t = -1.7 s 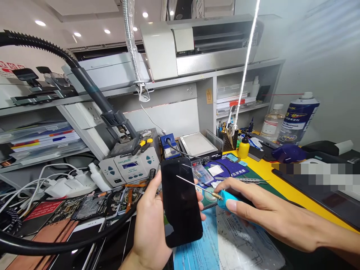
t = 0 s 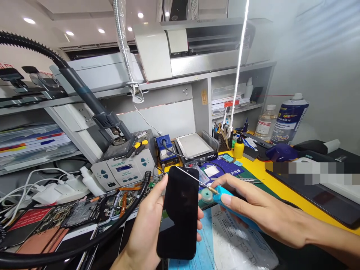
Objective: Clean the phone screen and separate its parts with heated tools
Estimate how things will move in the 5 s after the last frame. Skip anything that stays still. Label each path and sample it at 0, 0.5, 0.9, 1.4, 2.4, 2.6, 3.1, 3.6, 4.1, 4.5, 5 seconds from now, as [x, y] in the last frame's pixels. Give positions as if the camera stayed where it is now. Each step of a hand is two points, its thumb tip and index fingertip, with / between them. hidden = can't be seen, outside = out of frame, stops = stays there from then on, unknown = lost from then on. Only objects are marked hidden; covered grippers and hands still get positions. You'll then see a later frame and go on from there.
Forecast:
black phone screen: [179, 212] [173, 215] [172, 214] [193, 229] [196, 197] [196, 198] [191, 209] [159, 194] [148, 188] [145, 180] [148, 180]
blue rotary glue remover tool: [223, 196] [223, 197] [224, 196] [232, 192] [238, 171] [237, 170] [234, 182] [228, 196] [228, 212] [228, 215] [228, 219]
left hand: [170, 177]/[200, 196] [170, 176]/[196, 203] [169, 176]/[195, 202] [187, 188]/[218, 226] [176, 181]/[177, 176] [181, 185]/[172, 171] [214, 213]/[190, 178] [192, 201]/[189, 182] [170, 199]/[164, 181] [154, 187]/[150, 164] [149, 189]/[146, 166]
right hand: [220, 193]/[211, 193] [221, 195]/[213, 195] [220, 192]/[212, 193] [220, 203]/[216, 189] [225, 173]/[225, 167] [226, 174]/[228, 169] [222, 183]/[218, 178] [223, 179]/[219, 214] [226, 203]/[206, 196] unknown

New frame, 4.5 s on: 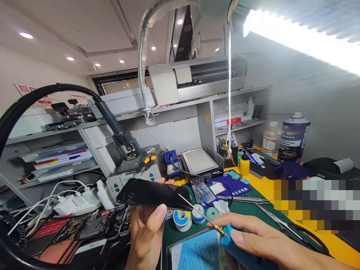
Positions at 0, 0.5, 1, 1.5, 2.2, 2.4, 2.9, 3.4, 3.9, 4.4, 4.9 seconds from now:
black phone screen: [155, 195] [157, 196] [156, 197] [156, 198] [163, 204] [164, 204] [167, 207] [168, 207] [170, 208] [170, 211] [168, 213]
blue rotary glue remover tool: [231, 235] [231, 239] [230, 238] [230, 237] [232, 242] [232, 243] [232, 246] [233, 247] [232, 246] stops
left hand: [162, 202]/[159, 180] [158, 204]/[155, 182] [155, 203]/[155, 181] [150, 201]/[151, 182] [148, 198]/[162, 184] [149, 200]/[165, 184] [150, 199]/[166, 183] [155, 199]/[167, 186] [159, 195]/[184, 190] [159, 195]/[189, 192] [160, 195]/[192, 198]

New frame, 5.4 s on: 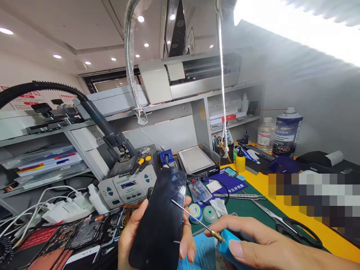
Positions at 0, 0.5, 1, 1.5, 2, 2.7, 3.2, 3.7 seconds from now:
blue rotary glue remover tool: [228, 244] [229, 241] [229, 234] [229, 232] [229, 228] [228, 224] [229, 223] [229, 221]
left hand: [159, 202]/[188, 200] [160, 202]/[190, 205] [162, 204]/[192, 226] [157, 196]/[188, 234] [150, 205]/[188, 230] [160, 200]/[189, 208] [164, 201]/[189, 211] [166, 197]/[194, 209]
right hand: [230, 239]/[206, 239] [228, 240]/[204, 242] [233, 231]/[205, 232] [229, 224]/[204, 228] [229, 223]/[207, 226] [224, 217]/[211, 226] [223, 214]/[210, 220] [223, 211]/[210, 219]

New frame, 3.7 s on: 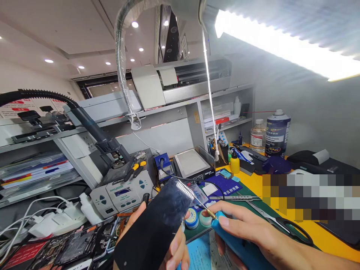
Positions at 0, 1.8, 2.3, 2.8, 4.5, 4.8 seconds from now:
black phone screen: [154, 227] [186, 232] [182, 238] [147, 209] [151, 205] [150, 206]
blue rotary glue remover tool: [222, 225] [228, 204] [226, 212] [224, 238] [227, 247] [226, 242]
right hand: [216, 215]/[204, 224] [216, 210]/[228, 208] [213, 215]/[213, 210] [220, 231]/[209, 239] [229, 247]/[206, 243] [227, 240]/[206, 242]

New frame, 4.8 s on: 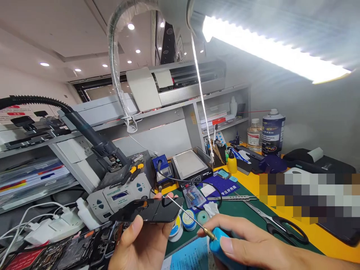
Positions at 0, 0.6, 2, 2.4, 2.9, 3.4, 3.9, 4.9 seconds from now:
black phone screen: [146, 210] [147, 210] [144, 211] [148, 215] [158, 216] [161, 222] [162, 230] [160, 229]
blue rotary glue remover tool: [221, 244] [222, 252] hidden [219, 230] [220, 239] outside [224, 267] outside
left hand: [140, 210]/[140, 191] [140, 214]/[140, 195] [141, 214]/[144, 197] [137, 212]/[148, 197] [151, 204]/[163, 203] [163, 209]/[170, 210] [162, 211]/[169, 207] [164, 209]/[171, 213]
right hand: [221, 243]/[202, 244] [225, 252]/[204, 247] unknown

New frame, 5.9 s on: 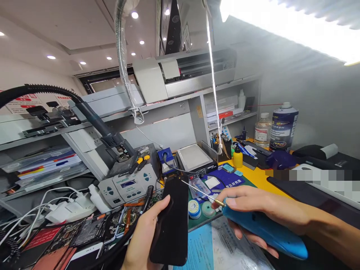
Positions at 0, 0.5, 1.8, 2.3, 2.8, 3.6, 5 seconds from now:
blue rotary glue remover tool: [235, 210] [244, 244] [248, 234] [241, 208] [247, 229] [234, 200] [239, 245]
left hand: [172, 199]/[180, 199] [170, 198]/[176, 195] [171, 198]/[177, 200] [173, 201]/[181, 198] [174, 199]/[180, 203] [176, 200]/[181, 217] [169, 196]/[183, 211]
right hand: [224, 201]/[217, 209] [243, 249]/[225, 247] [244, 241]/[229, 243] [234, 203]/[221, 209] [243, 230]/[227, 236] [224, 191]/[215, 197] [236, 248]/[218, 243]

